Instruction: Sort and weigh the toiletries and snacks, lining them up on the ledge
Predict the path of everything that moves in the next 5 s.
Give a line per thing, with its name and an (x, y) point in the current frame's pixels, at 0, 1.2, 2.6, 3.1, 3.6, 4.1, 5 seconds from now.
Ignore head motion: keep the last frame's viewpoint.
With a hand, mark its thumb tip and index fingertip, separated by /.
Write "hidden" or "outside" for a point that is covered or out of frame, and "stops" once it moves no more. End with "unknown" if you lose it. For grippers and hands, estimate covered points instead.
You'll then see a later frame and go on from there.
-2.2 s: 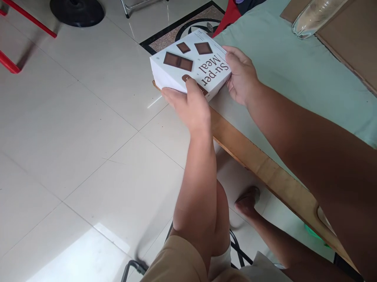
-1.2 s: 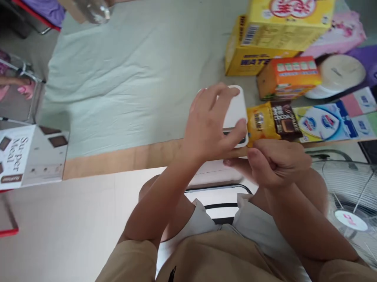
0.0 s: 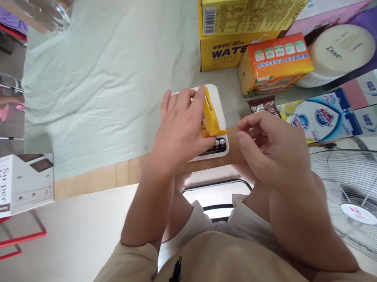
yellow soap packet: (210, 116) (174, 114) (153, 143) stops
brown cocoa snack packet: (264, 107) (264, 107) (269, 118) (204, 108) (191, 116) (171, 113) (163, 130)
left hand: (223, 134)/(217, 91) (185, 137)/(172, 90) (259, 128)/(264, 106) (161, 87)/(185, 98) (98, 86)/(139, 100) (163, 108)/(161, 104) (159, 122)/(163, 115)
right hand: (237, 134)/(236, 134) (207, 141)/(202, 128) (262, 128)/(267, 109) (210, 123)/(206, 108) (202, 123)/(207, 107) (174, 135)/(179, 126) (186, 134)/(186, 125)

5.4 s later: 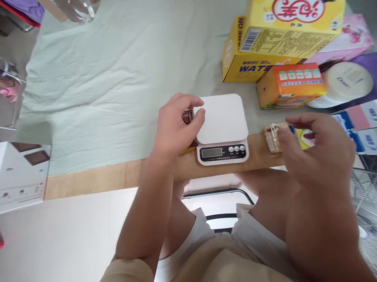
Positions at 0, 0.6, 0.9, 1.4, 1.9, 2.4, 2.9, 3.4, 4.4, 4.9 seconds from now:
clear-wrapped pastry snack: (277, 137) (278, 145) (294, 135) (219, 110) (224, 118) (192, 95) (154, 131) (160, 136) (163, 131) (163, 131)
yellow Safeguard soap box: (305, 138) (305, 138) (305, 138) (305, 138) (305, 138) (305, 138) (305, 138) (305, 138) (314, 135) (302, 131)
left hand: (201, 111)/(205, 109) (269, 137)/(273, 140) (264, 139)/(286, 120) (213, 122)/(214, 100) (219, 132)/(219, 109) (198, 109)/(191, 83) (164, 132)/(154, 118) (160, 137)/(159, 124) (342, 163)/(324, 149) (326, 141)/(315, 131)
right hand: (276, 132)/(280, 124) (265, 145)/(263, 137) (274, 136)/(282, 122) (246, 127)/(246, 114) (248, 128)/(248, 116) (249, 130)/(250, 118) (233, 132)/(233, 120) (237, 131)/(239, 117) (345, 132)/(331, 119) (360, 131)/(339, 118)

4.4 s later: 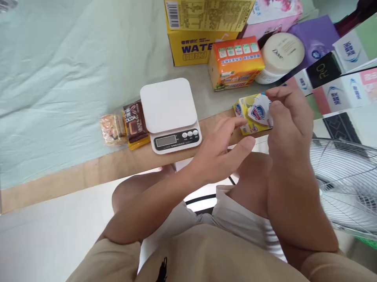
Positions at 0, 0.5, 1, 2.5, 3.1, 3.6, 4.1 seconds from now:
yellow Safeguard soap box: (254, 114) (244, 110) (218, 95) (170, 104) (115, 160) (131, 165) (128, 156)
left hand: (253, 137)/(251, 125) (252, 117)/(251, 110) (242, 130)/(229, 83) (113, 100)/(145, 106) (57, 162)/(77, 168) (108, 174)/(91, 192) (109, 156)/(88, 176)
right hand: (269, 107)/(261, 96) (274, 104)/(262, 94) (229, 109)/(217, 95) (169, 124)/(173, 112) (123, 182)/(105, 180) (135, 176)/(127, 174) (132, 170)/(131, 169)

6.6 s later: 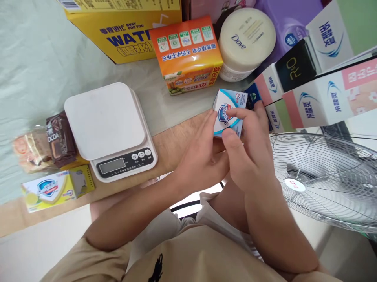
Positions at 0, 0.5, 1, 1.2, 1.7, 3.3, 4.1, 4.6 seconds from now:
blue and white Safeguard soap box: (230, 113) (183, 113) (98, 133) (86, 143) (106, 130) (40, 205) (51, 207) (51, 207)
left hand: (233, 151)/(230, 111) (196, 175)/(188, 124) (125, 176)/(90, 123) (78, 176)/(41, 127) (90, 170)/(97, 129) unknown

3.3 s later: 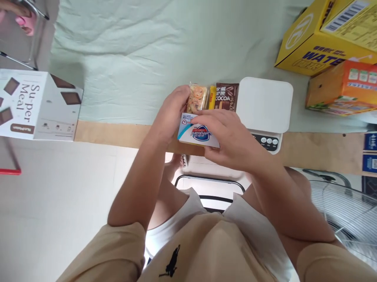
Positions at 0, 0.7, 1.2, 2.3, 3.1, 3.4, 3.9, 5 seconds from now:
brown cocoa snack packet: (226, 97) (226, 97) (226, 97) (224, 101) (215, 106) (215, 107) (217, 102) (217, 102)
right hand: (209, 143)/(187, 125) (235, 121)/(226, 114) (227, 125)/(219, 113) (238, 119)/(224, 103) (233, 124)/(223, 108) (232, 125)/(221, 110) (252, 115)/(239, 102) unknown

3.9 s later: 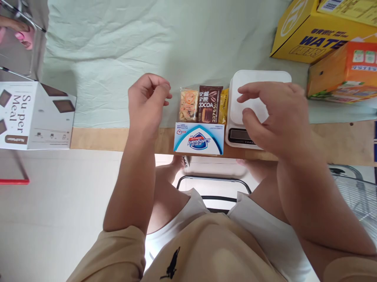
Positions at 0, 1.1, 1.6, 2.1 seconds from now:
pink toothpaste box: hidden outside hidden (317, 109)
left hand: (175, 83)/(166, 91) outside outside (293, 157)/(274, 149)

